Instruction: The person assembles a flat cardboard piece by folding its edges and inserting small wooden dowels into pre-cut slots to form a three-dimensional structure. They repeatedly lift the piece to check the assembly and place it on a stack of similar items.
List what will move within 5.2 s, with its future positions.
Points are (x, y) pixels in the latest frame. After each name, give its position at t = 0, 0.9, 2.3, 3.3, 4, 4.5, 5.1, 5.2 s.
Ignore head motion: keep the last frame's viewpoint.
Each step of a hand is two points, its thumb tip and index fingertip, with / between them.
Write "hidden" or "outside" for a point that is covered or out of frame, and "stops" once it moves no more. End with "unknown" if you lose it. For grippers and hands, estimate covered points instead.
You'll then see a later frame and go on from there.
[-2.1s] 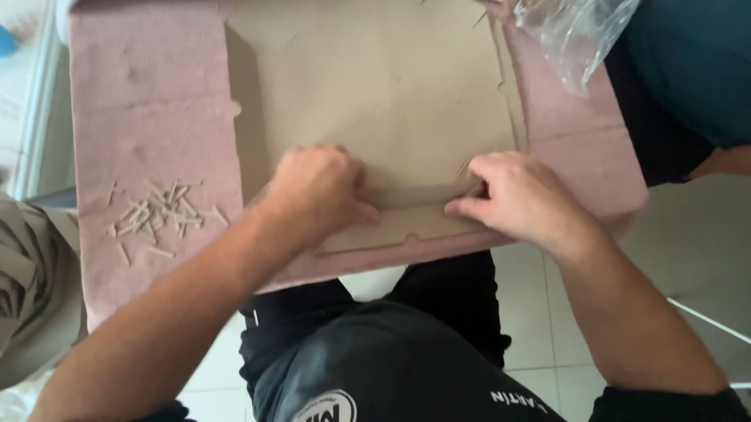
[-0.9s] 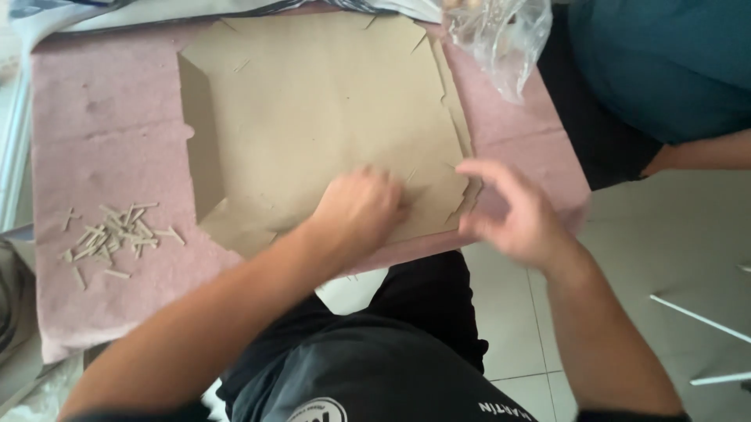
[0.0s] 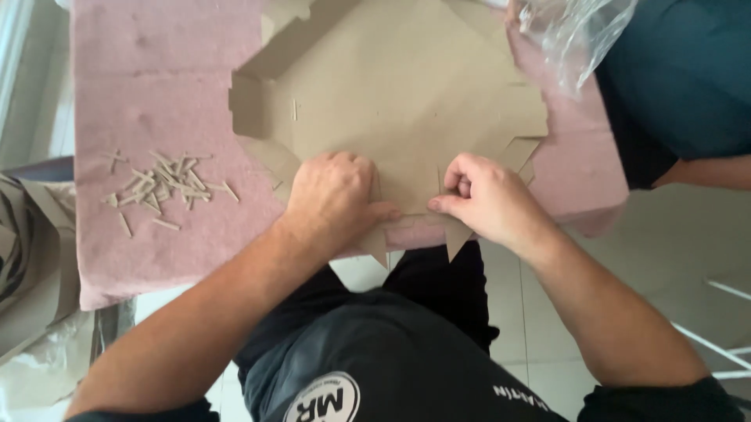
brown cardboard octagonal box blank: (390, 108) (391, 100) (401, 101) (435, 126) (383, 108) stops
left hand: (405, 212)/(359, 187) (402, 220)/(382, 193) (402, 205)/(386, 212) (464, 252)/(446, 246) (393, 217)/(351, 175) (409, 203)/(400, 201) (394, 254)/(382, 198) (414, 256)/(402, 204)
right hand: (437, 209)/(451, 189) (417, 218)/(434, 191) (433, 205)/(439, 198) (541, 239)/(510, 221) (430, 214)/(456, 185) (428, 199)/(435, 192) (447, 228)/(444, 185) (459, 235)/(463, 173)

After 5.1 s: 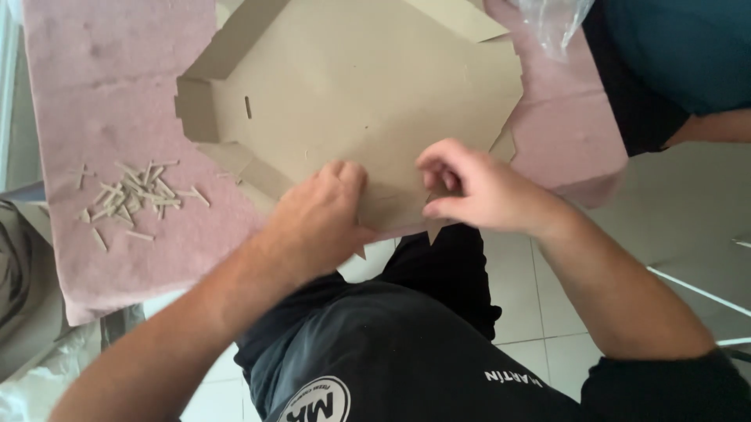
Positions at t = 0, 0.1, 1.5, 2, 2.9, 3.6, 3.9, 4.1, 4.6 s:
brown cardboard octagonal box blank: (352, 96) (351, 92) (375, 94) (373, 119) (368, 105) (367, 107) (364, 102) stops
left hand: (375, 245)/(357, 189) (395, 246)/(378, 193) (428, 168)/(421, 160) (374, 232)/(358, 228) (396, 217)/(369, 171) (372, 283)/(372, 228) (367, 244)/(382, 226) (372, 242)/(372, 233) (360, 197)/(366, 203)
right hand: (427, 214)/(421, 169) (440, 221)/(439, 155) (455, 162)/(461, 156) (466, 231)/(440, 221) (417, 195)/(422, 162) (423, 225)/(432, 234) (440, 234)/(439, 245) (441, 238)/(443, 249) (453, 215)/(451, 206)

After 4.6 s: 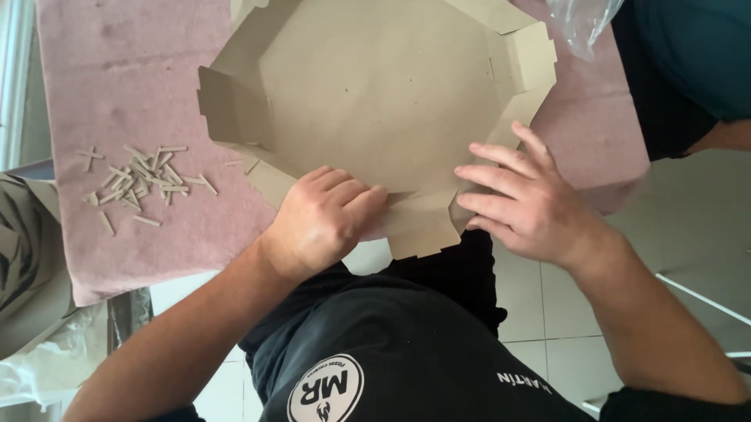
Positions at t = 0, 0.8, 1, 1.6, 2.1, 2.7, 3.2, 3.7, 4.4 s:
brown cardboard octagonal box blank: (378, 91) (367, 75) (369, 72) (376, 66) (373, 74) (355, 119) (331, 105) (333, 97) (369, 75)
left hand: (371, 192)/(376, 198) (375, 208)/(378, 204) (388, 210)/(385, 199) (389, 189)/(394, 188) (388, 189)/(378, 196) (262, 249)/(311, 202) (345, 240)/(332, 254) (332, 200)/(318, 220) (351, 182)/(347, 194)
right hand: (464, 214)/(463, 205) (446, 168)/(446, 173) (438, 170)/(441, 171) (428, 163)/(436, 168) (438, 166)/(442, 171) (447, 189)/(454, 198) (443, 197)/(428, 206) (423, 172)/(429, 193) (427, 163)/(428, 194)

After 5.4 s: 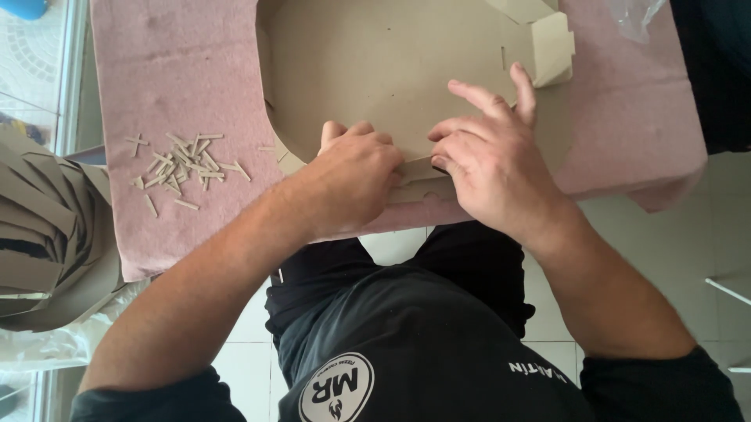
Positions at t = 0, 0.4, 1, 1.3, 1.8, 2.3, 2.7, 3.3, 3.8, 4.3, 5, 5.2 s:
brown cardboard octagonal box blank: (405, 64) (398, 56) (369, 65) (365, 86) (383, 84) (378, 74) (389, 66) (398, 59) (401, 57) (399, 84) (352, 78) (349, 78)
left hand: (388, 175)/(372, 197) (389, 167)/(383, 179) (366, 211)/(401, 158) (367, 202)/(374, 195) (368, 185)/(346, 205) (362, 197)/(358, 202) (384, 192)/(377, 187) (377, 180)/(381, 201) (384, 183)/(396, 190) (456, 211)/(474, 191) (375, 184)/(345, 204) (371, 187)/(361, 189)
right hand: (434, 144)/(446, 164) (428, 142)/(437, 154) (553, 164)/(520, 122) (500, 171)/(483, 177) (460, 187)/(446, 178) (434, 176)/(446, 173) (438, 183)/(446, 181) (433, 147)/(447, 156) (453, 153)/(465, 167) (522, 262)/(545, 154) (460, 166)/(454, 173) (436, 167)/(449, 160)

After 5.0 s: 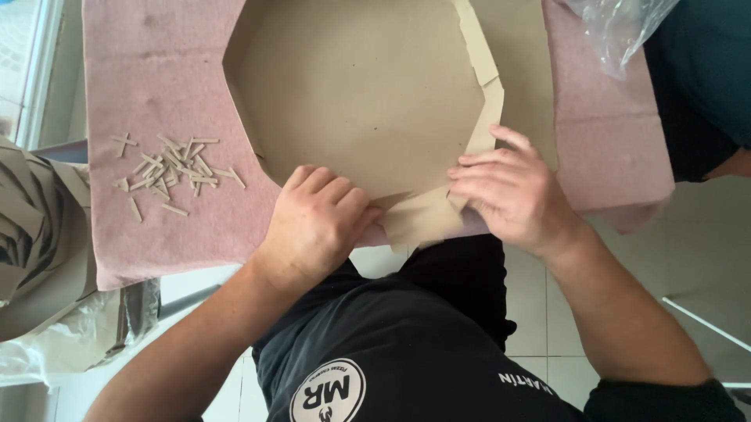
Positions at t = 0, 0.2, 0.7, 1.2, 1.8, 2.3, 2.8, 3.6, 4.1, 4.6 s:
brown cardboard octagonal box blank: (361, 94) (358, 94) (385, 75) (392, 67) (384, 63) (350, 81) (345, 90) (372, 76) hidden outside
left hand: (378, 198)/(347, 217) (376, 201)/(364, 203) (357, 232)/(370, 196) (386, 186)/(398, 180) (393, 175)/(386, 194) (384, 184)/(388, 193) (396, 187)/(387, 184) (356, 209)/(354, 216) outside outside
right hand: (461, 185)/(454, 191) (437, 184)/(449, 179) (443, 175)/(450, 192) (444, 180)/(446, 196) (446, 151)/(451, 170) (440, 147)/(438, 168) (438, 148)/(439, 170) (433, 171)/(434, 153) (397, 181)/(418, 150) (361, 210)/(378, 166)

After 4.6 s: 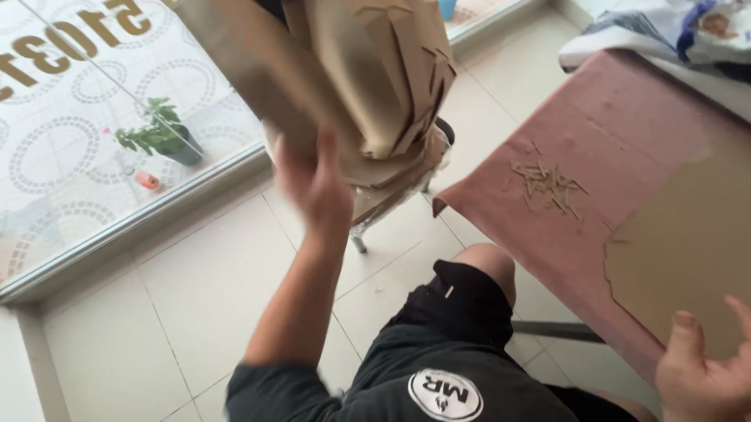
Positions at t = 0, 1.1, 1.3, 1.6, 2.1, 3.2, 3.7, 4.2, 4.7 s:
flat brown cardboard box blank: (698, 240) (698, 240) (698, 240) (698, 240) (698, 240) (698, 240) outside outside outside
left hand: (324, 128)/(319, 140) (648, 288)/(664, 260) outside (664, 303)/(654, 288) (668, 359)/(720, 292) (730, 387)/(728, 304) outside/(720, 320) (743, 358)/(718, 317) (742, 344)/(734, 320)
right hand: (683, 312)/(728, 300) outside outside outside outside outside (736, 412)/outside (746, 406)/outside outside

